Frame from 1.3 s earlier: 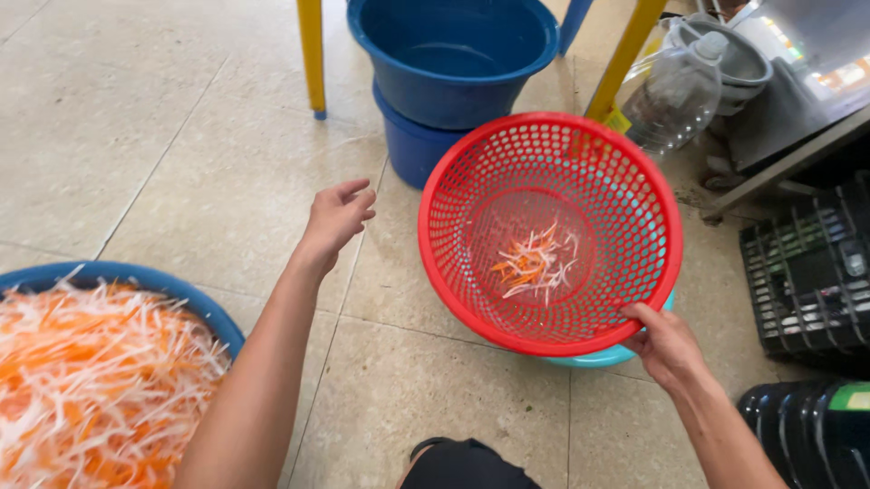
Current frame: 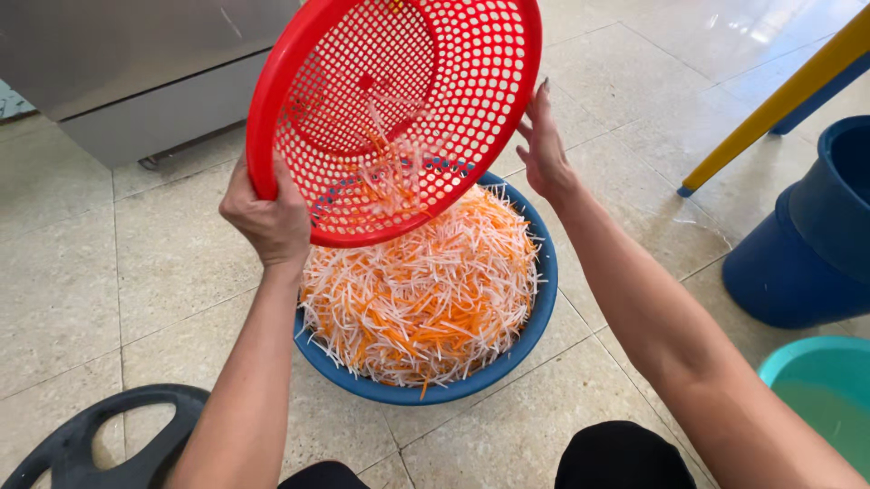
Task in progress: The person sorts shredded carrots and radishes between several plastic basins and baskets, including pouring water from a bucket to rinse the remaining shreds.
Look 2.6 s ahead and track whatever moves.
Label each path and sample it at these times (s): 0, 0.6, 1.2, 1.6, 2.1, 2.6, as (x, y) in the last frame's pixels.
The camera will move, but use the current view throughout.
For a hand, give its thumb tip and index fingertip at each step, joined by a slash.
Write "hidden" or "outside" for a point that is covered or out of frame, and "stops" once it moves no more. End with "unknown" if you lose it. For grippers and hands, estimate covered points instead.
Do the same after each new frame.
red plastic colander basket: (391, 102) (405, 105) (405, 90) (384, 99) (391, 112) (345, 89)
left hand: (276, 152)/(276, 154) (283, 174)/(267, 120) (290, 180)/(282, 125) (260, 178)/(250, 127) (273, 175)/(265, 127) (215, 150)/(200, 107)
right hand: (546, 92)/(539, 86) (382, 117)/(395, 110) (369, 213)/(361, 179) (542, 124)/(525, 127) (519, 125)/(488, 125) (499, 118)/(480, 115)

